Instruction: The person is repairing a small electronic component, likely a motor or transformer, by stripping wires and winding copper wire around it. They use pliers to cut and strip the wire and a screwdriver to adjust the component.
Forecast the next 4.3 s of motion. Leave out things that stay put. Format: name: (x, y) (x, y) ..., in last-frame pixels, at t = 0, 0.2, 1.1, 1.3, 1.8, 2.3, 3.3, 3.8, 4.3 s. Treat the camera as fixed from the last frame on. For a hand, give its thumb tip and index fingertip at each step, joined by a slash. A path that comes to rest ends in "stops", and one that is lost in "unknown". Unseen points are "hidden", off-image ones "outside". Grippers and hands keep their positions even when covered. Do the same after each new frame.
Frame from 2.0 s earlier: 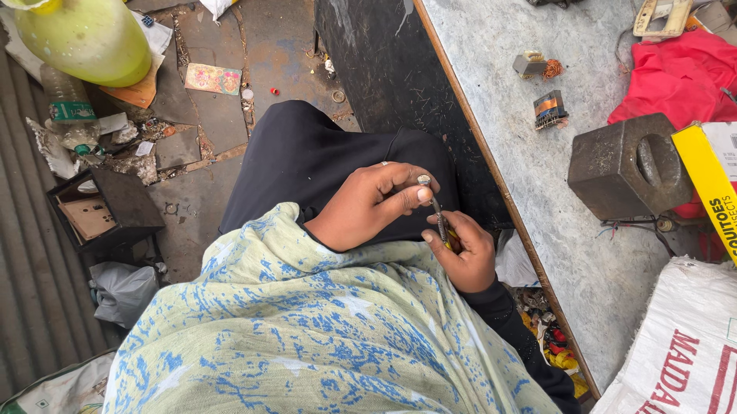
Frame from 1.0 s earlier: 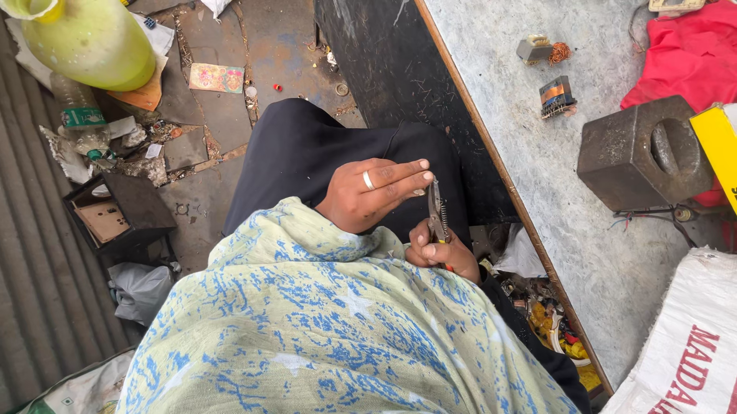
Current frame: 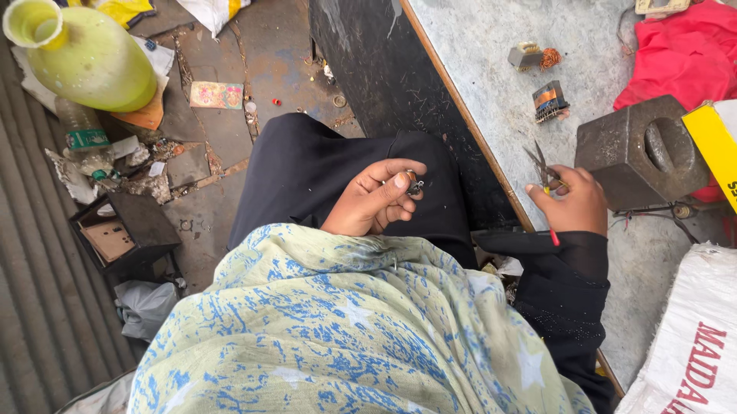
wire cutters with yellow and red handles: (547, 182) (543, 184) (459, 233) (398, 269) stops
small copper-wound coil: (412, 183) (414, 180) (485, 193) (491, 201) (483, 201) (465, 189) (471, 184) (475, 185) (447, 169)
left hand: (402, 177)/(419, 169) (402, 174)/(423, 168) (473, 212)/(468, 183) (482, 236)/(476, 182) (473, 223)/(487, 189) (470, 215)/(476, 176) (468, 200)/(466, 176) (463, 201)/(477, 165) (455, 180)/(468, 159)
right hand: (528, 189)/(549, 172) (542, 185)/(569, 172) (499, 211)/(512, 198) (507, 213)/(517, 204) (499, 212)/(511, 198) (522, 194)/(531, 178) (492, 182)/(496, 173) (499, 163)/(507, 156) (495, 189)/(500, 162)

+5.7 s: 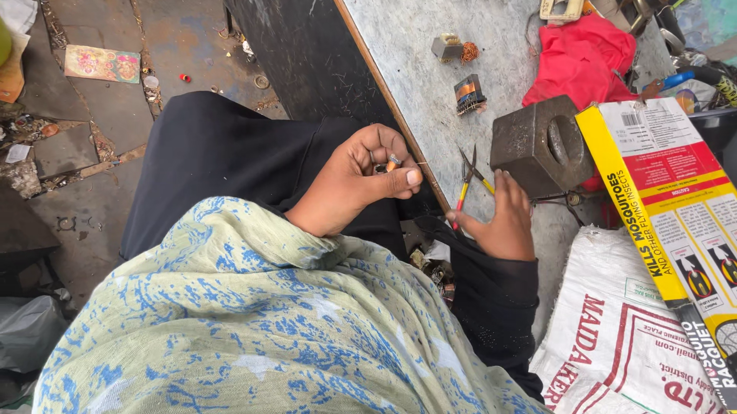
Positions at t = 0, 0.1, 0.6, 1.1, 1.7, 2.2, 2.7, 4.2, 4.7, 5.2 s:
wire cutters with yellow and red handles: (472, 175) (472, 175) (470, 171) (480, 218) (465, 220) (465, 235) (454, 232) (454, 230) (454, 232) (458, 247)
small copper-wound coil: (391, 166) (392, 173) (393, 179) (407, 185) (411, 201) (411, 194) (418, 208) (413, 203) (414, 206) (417, 213)
left hand: (413, 173)/(405, 162) (416, 179)/(412, 169) (418, 185)/(424, 178) (435, 194)/(440, 187) (440, 214)/(444, 206) (438, 202)/(449, 201) (435, 217)/(448, 222) (435, 211)/(448, 217) (436, 213)/(447, 219) (433, 224)/(450, 228)
right hand: (452, 215)/(500, 169) (444, 231)/(501, 186) (445, 210)/(494, 183) (451, 249)/(471, 201) (439, 240)/(462, 201) (439, 265)/(453, 206) (434, 248)/(470, 211) (436, 250)/(454, 220) (433, 262)/(446, 220) (438, 282)/(444, 226)

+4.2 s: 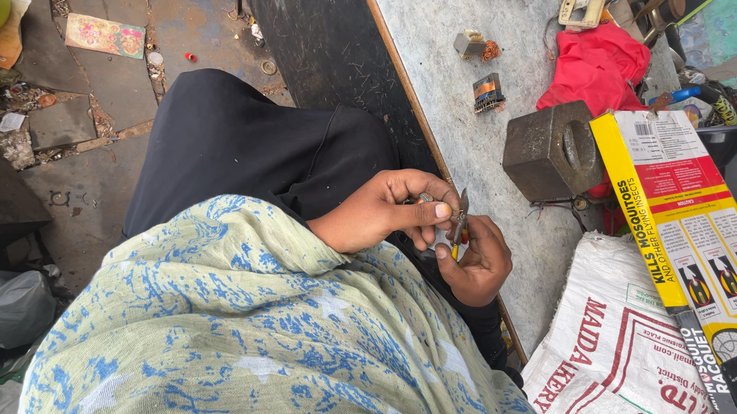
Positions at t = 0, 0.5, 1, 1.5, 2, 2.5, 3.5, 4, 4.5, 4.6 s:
wire cutters with yellow and red handles: (461, 227) (461, 229) (465, 244) (462, 244) (502, 214) (501, 187) hidden hidden (513, 225) (513, 225)
small copper-wound coil: (421, 200) (423, 204) (425, 210) (427, 215) (428, 220) (439, 225) (441, 195) (448, 188) (457, 194) (467, 195)
left hand: (444, 209)/(457, 214) (445, 211)/(456, 216) (443, 222)/(459, 226) (442, 226)/(457, 232) (437, 230)/(448, 239) (445, 235)/(455, 245) (441, 213)/(465, 170) (437, 195)/(455, 176) (434, 188)/(448, 181) (435, 187)/(448, 183)
right hand: (442, 246)/(460, 216) (440, 258)/(452, 216) (445, 278)/(450, 222) (432, 275)/(458, 218) (473, 231)/(511, 197) (491, 209)/(510, 189) (475, 207)/(478, 194) (466, 207)/(469, 197) (465, 202)/(475, 196) (475, 198)/(483, 196)

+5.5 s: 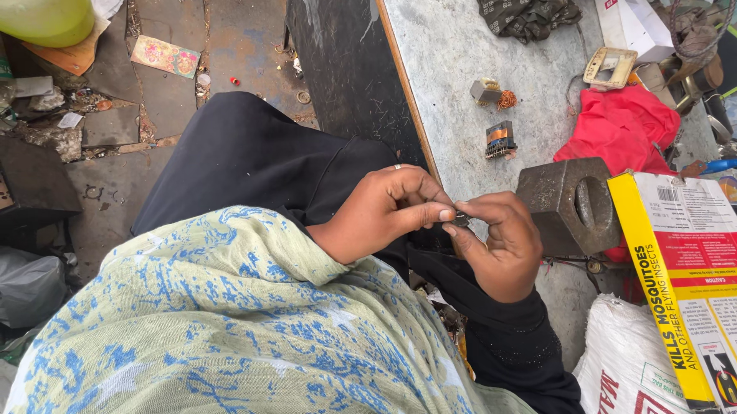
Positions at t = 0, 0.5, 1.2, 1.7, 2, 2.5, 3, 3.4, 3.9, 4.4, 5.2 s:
small copper-wound coil: (458, 216) (464, 201) (514, 160) (497, 192) (484, 211) (486, 208) (487, 206) (514, 175) (495, 204) (466, 223) (454, 185)
small black plastic coil base: hidden hidden (480, 307) (475, 223) (466, 211) (456, 210) (465, 206) (491, 171) (489, 167) (485, 159) (485, 159)
left hand: (444, 212)/(445, 210) (442, 197)/(447, 193) (457, 299)/(462, 292) (448, 222)/(463, 217) (440, 206)/(455, 206) (441, 215)/(441, 219) (423, 185)/(433, 201) (429, 229)/(436, 230) (443, 234)/(446, 194) (457, 223)/(468, 209) (437, 182)/(451, 176)
right hand: (447, 227)/(462, 205) (456, 215)/(463, 189) (506, 173)/(523, 158) (500, 206)/(495, 180) (473, 225)/(469, 195) (460, 213)/(454, 207) (469, 207)/(460, 203) (497, 169)/(505, 164) (496, 171)/(487, 159) (473, 195)/(456, 173) (468, 204)/(471, 192)

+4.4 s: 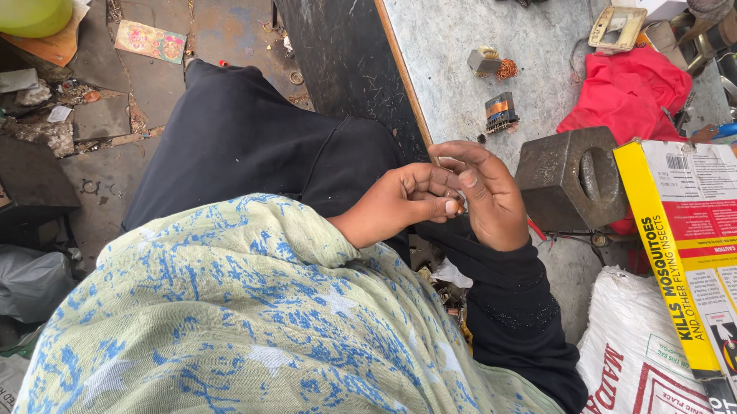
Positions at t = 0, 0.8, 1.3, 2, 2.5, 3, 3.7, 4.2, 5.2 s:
small copper-wound coil: (459, 205) (444, 166) (446, 167) (446, 189) (424, 164) (415, 162) (414, 156) (426, 163) (434, 160)
left hand: (450, 205)/(461, 189) (425, 164)/(441, 156) (428, 169)/(443, 154) (441, 198)/(456, 184) (426, 170)/(436, 160) (420, 162)/(430, 159) (418, 163)/(429, 146) (418, 162)/(441, 147) (425, 165)/(436, 158)
right hand: (463, 175)/(445, 153) (459, 185)/(463, 172) (521, 152)/(525, 153) (504, 150)/(504, 147) (441, 171)/(440, 149) (445, 170)/(450, 162) (464, 159)/(461, 148) (494, 139)/(487, 129) (557, 171)/(546, 163)

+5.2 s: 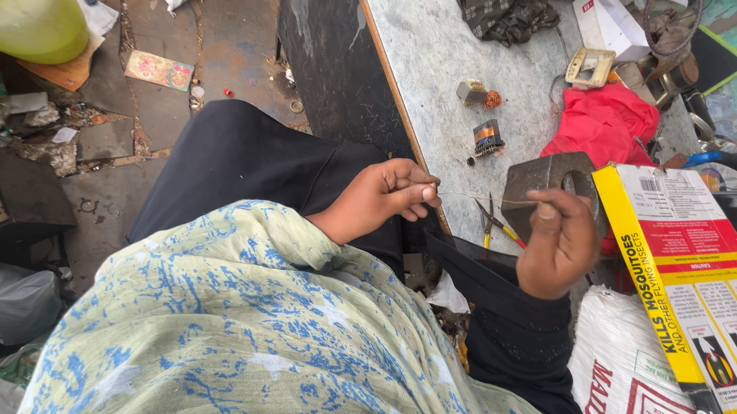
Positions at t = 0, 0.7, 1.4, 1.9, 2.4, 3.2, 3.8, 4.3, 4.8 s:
small copper-wound coil: (433, 186) (456, 212) (431, 280) (422, 207) (414, 220) (404, 217) (397, 239) (415, 236) (407, 228)
left hand: (425, 190)/(435, 185) (414, 169)/(419, 177) (431, 296)/(448, 290) (420, 211)/(436, 210) (416, 222)/(426, 210) (403, 222)/(411, 217) (405, 232)/(408, 232) (405, 236)/(414, 230) (403, 225)/(402, 225)
right hand: (546, 204)/(536, 196) (638, 270)/(631, 263) (587, 227)/(581, 226) (541, 217)/(534, 210) (437, 246)/(439, 235) (446, 239)/(442, 235) (471, 230)/(463, 232) (437, 247)/(453, 217) (446, 247)/(446, 250)

